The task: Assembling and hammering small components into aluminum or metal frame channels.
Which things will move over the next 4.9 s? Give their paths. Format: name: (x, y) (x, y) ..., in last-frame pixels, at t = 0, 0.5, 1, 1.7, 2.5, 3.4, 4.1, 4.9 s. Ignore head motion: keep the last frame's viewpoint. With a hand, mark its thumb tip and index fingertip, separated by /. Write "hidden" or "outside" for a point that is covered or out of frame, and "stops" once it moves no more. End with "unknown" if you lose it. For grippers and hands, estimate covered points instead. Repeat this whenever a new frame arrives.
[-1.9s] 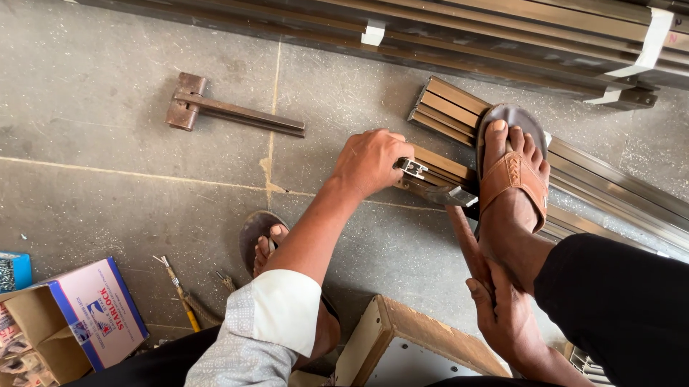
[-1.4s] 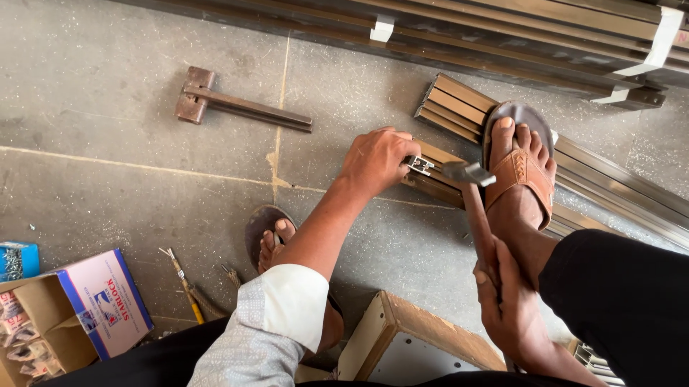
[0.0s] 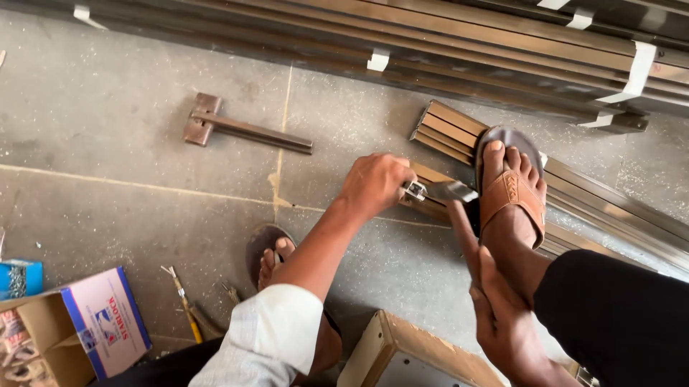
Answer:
wooden-handled hammer: (466, 239) (478, 239) (475, 241) (473, 234) (476, 215) (456, 265) (458, 260) (455, 265)
small aluminum punch jig: (415, 190) (421, 158) (423, 167) (422, 166) (422, 166) (428, 173) (431, 134) (431, 136)
left hand: (397, 177)/(405, 180) (412, 158)/(422, 154) (410, 166)/(420, 162) (409, 160)/(417, 160) (408, 156)/(417, 164) (412, 160)/(430, 167) (416, 140)/(432, 123) (417, 128)/(428, 127)
right hand: (476, 291)/(483, 253) (480, 295)/(498, 255) (478, 294)/(494, 254) (478, 292)/(491, 253) (478, 273)/(492, 234) (476, 312)/(471, 266) (477, 312)/(472, 273) (474, 316)/(472, 274)

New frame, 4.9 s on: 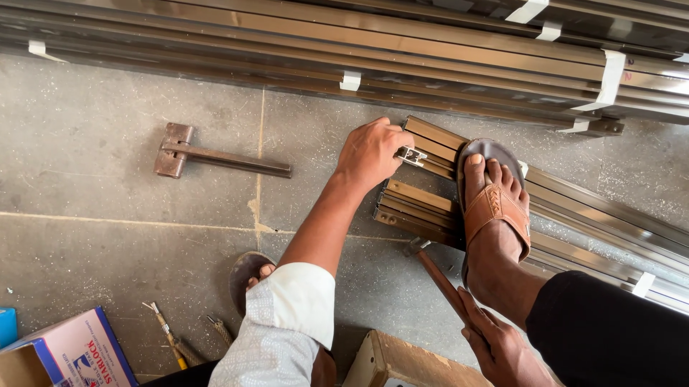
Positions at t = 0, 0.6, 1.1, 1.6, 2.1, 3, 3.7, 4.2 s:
wooden-handled hammer: (442, 282) (443, 281) (444, 279) (439, 280) (476, 239) (424, 296) (421, 296) (420, 292)
small aluminum punch jig: (411, 156) (410, 156) (410, 194) (407, 190) (408, 187) (394, 153) (425, 153) (415, 166)
left hand: (398, 149)/(408, 148) (404, 162)/(408, 149) (399, 185)/(403, 193) (397, 182)/(402, 187) (397, 182)/(403, 183) (390, 163)/(394, 144) (421, 155)/(426, 142) (402, 165)/(411, 160)
right hand: (465, 333)/(460, 290) (463, 333)/(463, 289) (461, 331)/(461, 287) (463, 335)/(461, 292) (476, 305)/(495, 270) (458, 343)/(449, 297) (453, 343)/(443, 294) (453, 339)/(443, 291)

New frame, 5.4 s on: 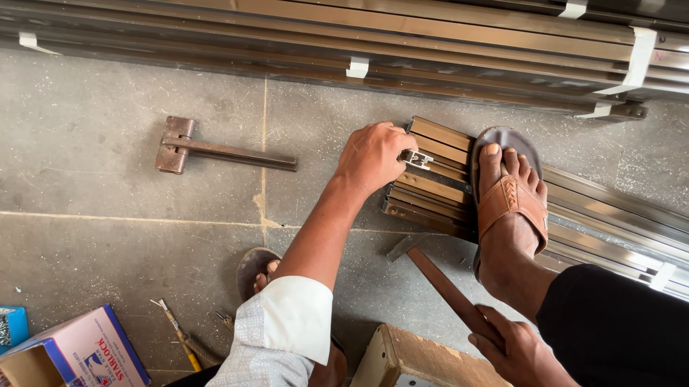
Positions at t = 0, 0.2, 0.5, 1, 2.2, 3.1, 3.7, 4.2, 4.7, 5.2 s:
wooden-handled hammer: (444, 287) (446, 292) (461, 266) (471, 230) (477, 230) (454, 288) (457, 284) (448, 284) (427, 287) (420, 289)
small aluminum punch jig: (417, 159) (418, 158) (418, 157) (416, 159) (417, 157) (404, 153) (406, 158) (403, 157) (406, 157) (406, 163)
left hand: (404, 149)/(411, 153) (405, 151)/(412, 153) (404, 153)/(413, 149) (399, 155)/(411, 154) (401, 159)/(411, 149) (401, 158)/(401, 138) (400, 162)/(399, 144) (395, 163)/(396, 146) (391, 158)/(400, 145) (395, 162)/(403, 153)
right hand: (473, 337)/(474, 315) (480, 348)/(480, 319) (498, 355)/(505, 307) (481, 321)/(493, 293) (487, 309)/(485, 298) (491, 193)/(487, 155) (486, 172)/(494, 155) (482, 195)/(480, 156) (457, 338)/(462, 319) (455, 342)/(458, 323)

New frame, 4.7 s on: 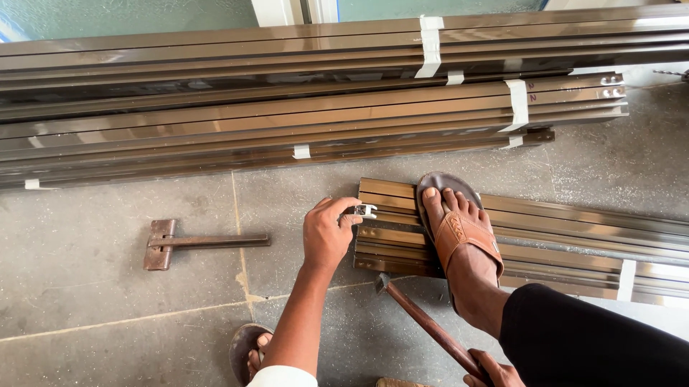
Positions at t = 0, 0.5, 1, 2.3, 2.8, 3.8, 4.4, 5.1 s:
wooden-handled hammer: (426, 322) (419, 326) (423, 258) (419, 314) (370, 311) (403, 327) (405, 333) (407, 333)
small aluminum punch jig: (365, 211) (366, 216) (367, 213) (365, 220) (341, 182) (366, 197) (372, 198) (376, 199)
left hand: (352, 214)/(356, 201) (356, 216)/(361, 207) (357, 217)/(361, 207) (353, 221)/(360, 213) (340, 191)/(335, 173) (369, 207)/(365, 188) (370, 207)/(370, 191) (370, 206)/(372, 191)
right hand: (465, 372)/(468, 350) (463, 378)/(463, 356) (457, 334)/(466, 311) (451, 236)/(432, 188) (432, 228)/(423, 193) (438, 223)/(428, 186) (433, 206)/(442, 193) (435, 219)/(437, 197)

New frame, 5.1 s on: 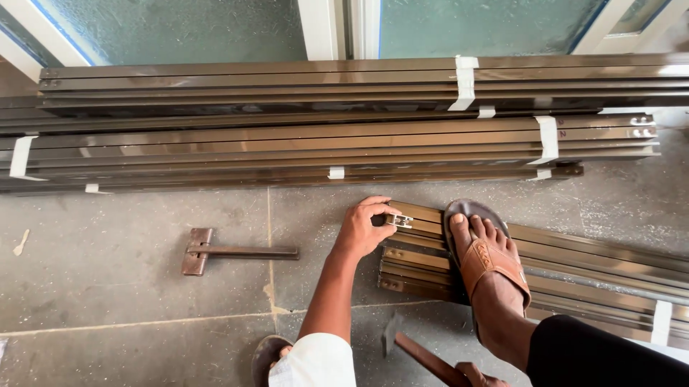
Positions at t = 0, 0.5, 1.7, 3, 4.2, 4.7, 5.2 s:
wooden-handled hammer: (426, 358) (444, 265) (427, 302) (425, 312) (423, 313) (425, 300) (440, 258)
small aluminum punch jig: (399, 220) (400, 219) (397, 222) (398, 209) (394, 209) stops
left hand: (393, 228)/(396, 212) (393, 227)/(398, 211) (397, 230)/(398, 213) (392, 211)/(395, 199) (385, 209)/(390, 202) stops
right hand: (459, 245)/(461, 222) (451, 317)/(452, 290) (450, 349)/(455, 318) (445, 356)/(444, 322) (444, 353)/(444, 324) (439, 351)/(445, 358) (460, 310)/(442, 336)

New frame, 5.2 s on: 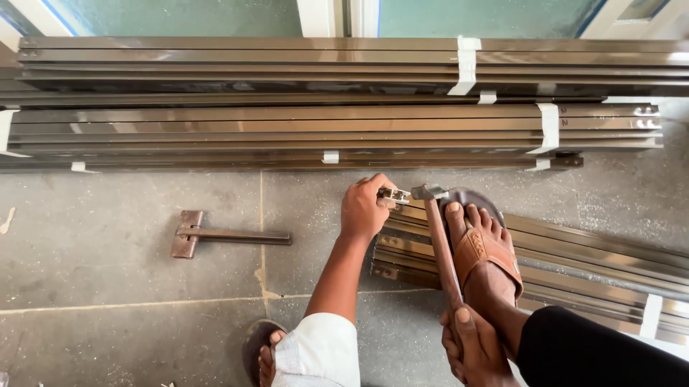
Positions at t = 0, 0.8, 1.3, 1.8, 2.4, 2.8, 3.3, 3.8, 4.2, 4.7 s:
wooden-handled hammer: (442, 249) (451, 240) (426, 297) (451, 378) stops
small aluminum punch jig: (395, 196) (394, 197) (397, 197) (400, 198) (395, 195) (378, 155) (334, 307) (331, 305) (331, 305) hidden
rusty two-handled metal punch tool: (221, 235) (221, 235) (221, 235) (221, 235) (221, 235) (221, 235) (221, 235) (239, 236) (360, 192) (413, 179)
left hand: (389, 198)/(391, 190) (390, 199)/(391, 189) (392, 202)/(393, 192) (393, 209)/(393, 191) (383, 208)/(377, 194) (350, 171)/(345, 157) (315, 297)/(324, 295) (230, 244)/(233, 236) (306, 171)/(311, 194) (377, 175)/(382, 203)
right hand: (463, 302)/(443, 328) (465, 297)/(442, 316) (459, 276)/(465, 271) (459, 242)/(453, 213) (501, 210)/(507, 212) (496, 212)/(501, 221) stops

